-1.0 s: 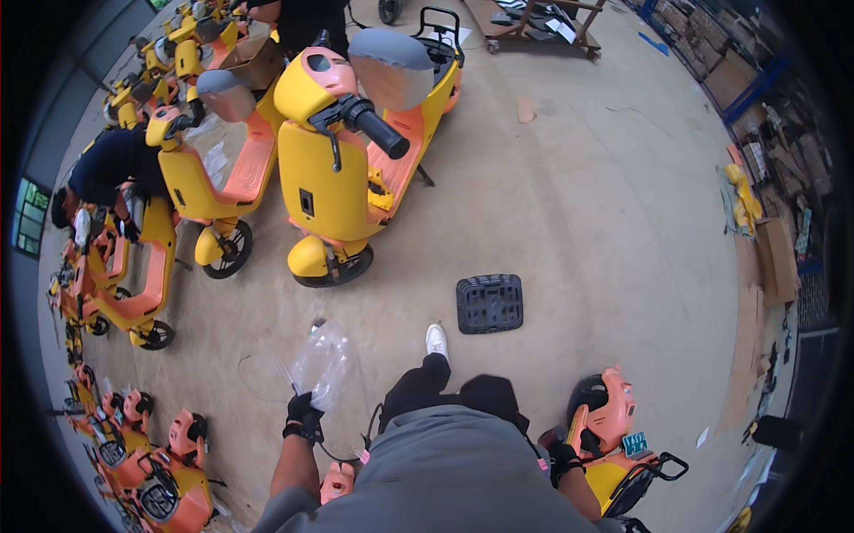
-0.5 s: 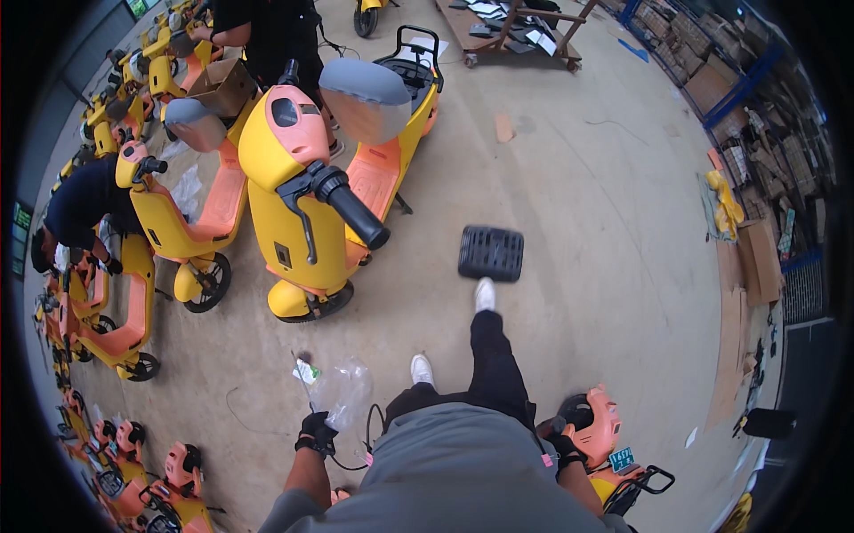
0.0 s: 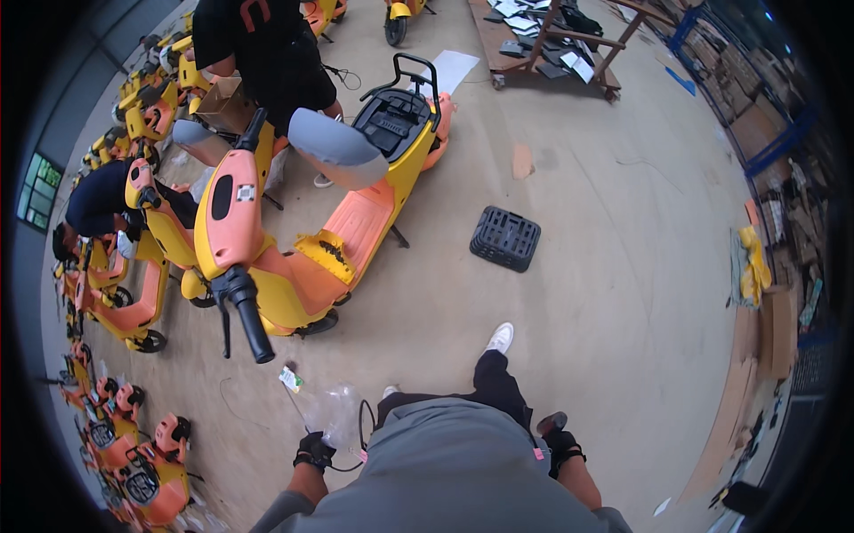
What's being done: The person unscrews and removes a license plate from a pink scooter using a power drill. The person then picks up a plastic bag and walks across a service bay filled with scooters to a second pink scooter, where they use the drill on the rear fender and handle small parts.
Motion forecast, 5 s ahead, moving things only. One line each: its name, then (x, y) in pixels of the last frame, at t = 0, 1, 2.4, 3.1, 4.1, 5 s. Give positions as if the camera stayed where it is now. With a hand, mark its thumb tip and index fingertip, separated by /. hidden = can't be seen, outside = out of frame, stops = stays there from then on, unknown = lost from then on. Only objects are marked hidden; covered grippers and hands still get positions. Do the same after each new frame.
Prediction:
clear plastic bag: (335, 414) (402, 331) (525, 259) (521, 240) (571, 173) (539, 222)
red cordless power drill: (552, 425) (617, 323) (631, 131) (598, 103) (485, 52) (503, 61)
long black-handled screwdriver: (300, 414) (363, 338) (510, 286) (516, 266) (598, 187) (549, 243)
left hand: (328, 433)/(331, 431) (385, 352)/(389, 354) (544, 279)/(537, 288) (543, 254)/(541, 255) (602, 167)/(601, 174) (565, 227)/(561, 226)
right hand: (542, 437)/(542, 436) (611, 329)/(610, 334) (635, 140)/(635, 142) (606, 109)/(606, 111) (495, 55)/(497, 56) (512, 63)/(513, 63)

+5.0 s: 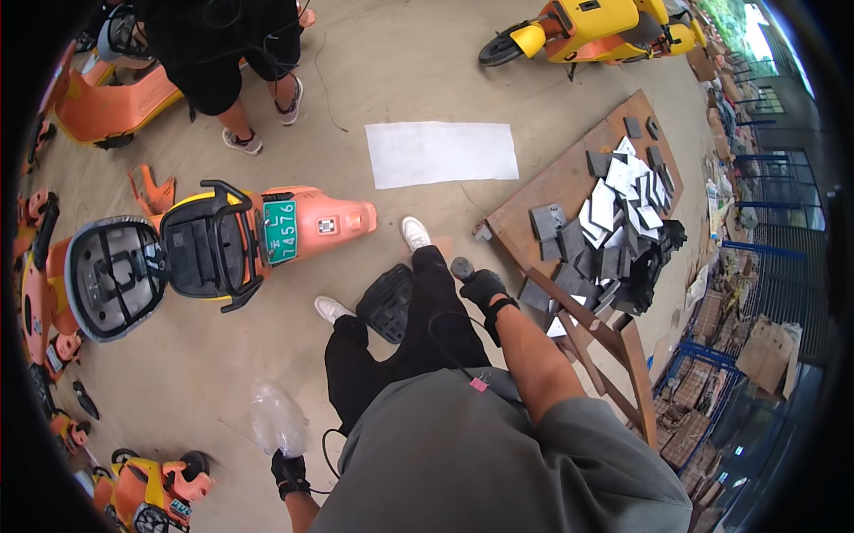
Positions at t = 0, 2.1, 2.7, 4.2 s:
clear plastic bag: (278, 417) (298, 351) (301, 334) (301, 313)
red cordless power drill: (464, 270) (391, 248) (391, 290) (361, 253)
long black-handled screwdriver: (254, 442) (281, 376) (285, 362) (294, 339)
left hand: (281, 446)/(284, 439) (305, 379)/(309, 377) (304, 366)/(308, 366) (315, 334)/(314, 338)
right hand: (463, 290)/(471, 285) (396, 259)/(403, 254) (395, 286)/(397, 281) (377, 257)/(371, 252)

